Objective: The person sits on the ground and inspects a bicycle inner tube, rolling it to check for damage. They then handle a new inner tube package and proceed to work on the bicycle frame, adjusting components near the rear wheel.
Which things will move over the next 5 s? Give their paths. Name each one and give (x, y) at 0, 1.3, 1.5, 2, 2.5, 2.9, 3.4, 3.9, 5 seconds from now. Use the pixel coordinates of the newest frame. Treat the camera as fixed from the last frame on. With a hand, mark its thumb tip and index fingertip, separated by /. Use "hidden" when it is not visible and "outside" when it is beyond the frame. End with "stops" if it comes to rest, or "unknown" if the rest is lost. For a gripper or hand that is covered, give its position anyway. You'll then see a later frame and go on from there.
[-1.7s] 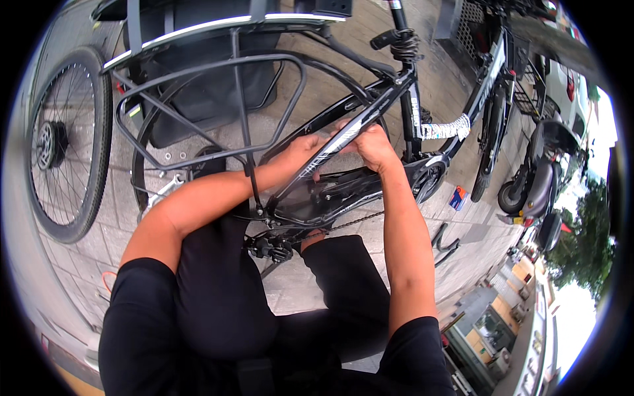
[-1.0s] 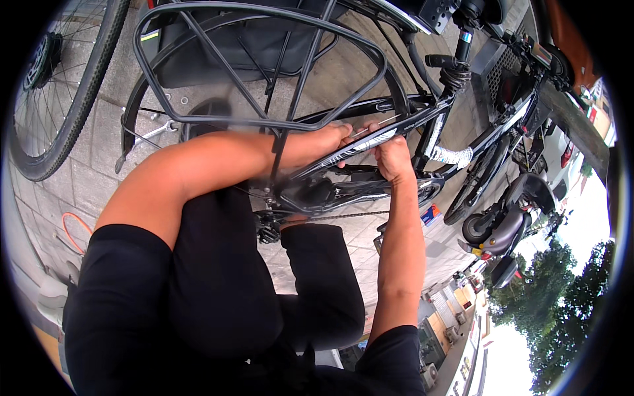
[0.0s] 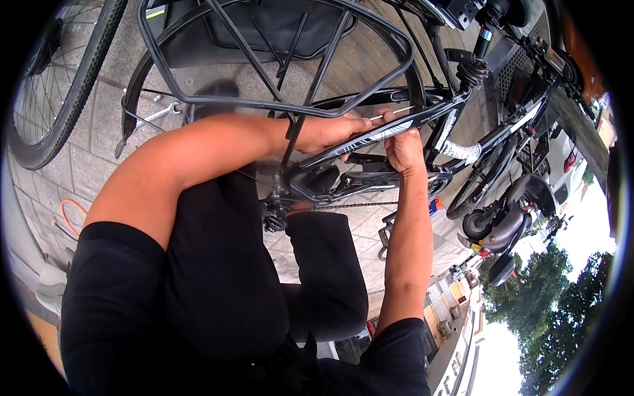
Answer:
left hand: (372, 125)/(365, 138) (363, 112)/(359, 124) (362, 112)/(353, 125) (364, 127)/(349, 118) (369, 124)/(357, 125) (352, 129)/(354, 120) (363, 113)/(364, 129) (358, 125)/(345, 108) (269, 111)/(268, 120)
right hand: (388, 114)/(380, 113) (387, 111)/(380, 108) (385, 113)/(379, 108) (386, 114)/(379, 110) (386, 113)/(380, 110) (386, 117)/(381, 111) (385, 115)/(379, 110) (383, 113)/(377, 110) (380, 125)/(373, 122)

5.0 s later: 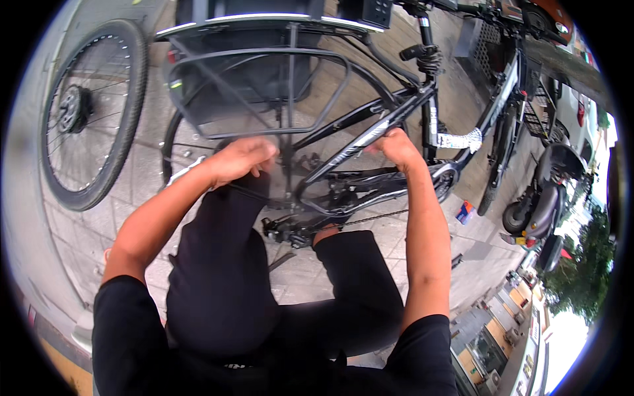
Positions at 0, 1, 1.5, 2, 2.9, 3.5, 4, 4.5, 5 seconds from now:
silver hex key: hidden (428, 263) (428, 260) (429, 285) (419, 156) hidden hidden (375, 127) (374, 132)
left hand: (274, 145)/(277, 154) (170, 250)/(166, 244) (155, 262)/(150, 256) (157, 262)/(153, 256) (169, 290)/(167, 288) (260, 169)/(255, 159) (343, 144)/(338, 138) (362, 145)/(356, 141) (360, 146)/(354, 142)
right hand: (375, 141)/(370, 140) (428, 267)/(415, 260) (425, 265)/(417, 255) (422, 290)/(412, 283) (415, 157)/(404, 158) (367, 134)/(366, 136) (375, 121)/(369, 118) (385, 120)/(378, 121) (388, 123)/(381, 123)

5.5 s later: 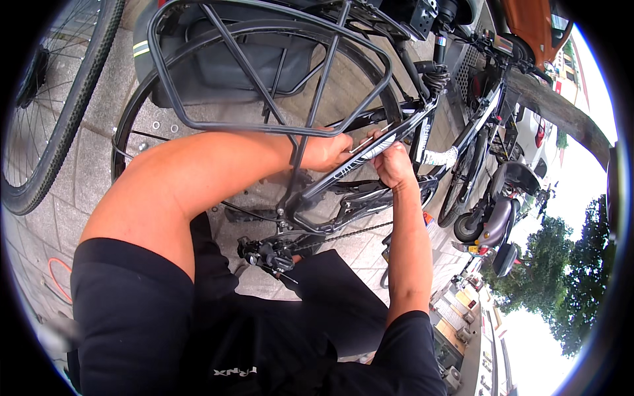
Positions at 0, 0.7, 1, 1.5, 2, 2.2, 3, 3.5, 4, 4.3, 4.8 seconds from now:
silver hex key: (365, 143) (356, 136) (352, 133) (357, 125) (359, 133) (360, 134) (362, 131) (366, 139) (368, 138) (371, 135) (381, 126)
left hand: (350, 157)/(342, 152) (346, 137)/(348, 154) (350, 146)/(333, 138) (349, 141)/(340, 144) (357, 140)/(353, 155) (358, 142)/(346, 155) (355, 133)/(341, 151) (358, 144)/(345, 157) (365, 140)/(356, 156) (366, 136)/(358, 139) (387, 127)/(388, 119)
right hand: (378, 137)/(371, 133) (372, 131)/(364, 126) (369, 130)/(365, 128) (368, 127)/(362, 125) (369, 131)/(363, 126) (369, 131)/(364, 128) (370, 132)/(363, 129) (374, 134)/(367, 131) (375, 133)/(371, 133) (375, 133)/(370, 135) (376, 142)/(371, 142)

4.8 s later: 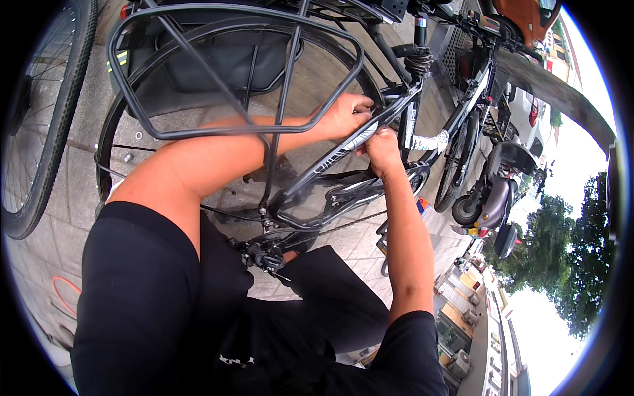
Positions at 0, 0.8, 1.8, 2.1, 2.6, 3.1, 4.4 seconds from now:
silver hex key: (365, 115) hidden (423, 164) (423, 167) (434, 179) (419, 168) (416, 204)
left hand: (371, 116)/(371, 106) (365, 111)/(357, 108) (147, 212)/(146, 215) (198, 206)/(194, 200) (204, 211)/(203, 199) (201, 205)/(203, 194) (200, 205)/(202, 196)
right hand: (361, 132)/(356, 132) (363, 150)/(363, 152) (420, 166)/(416, 153) (424, 167)/(419, 154) (447, 180)/(439, 170) (435, 168)/(430, 164) (429, 199)/(420, 195)

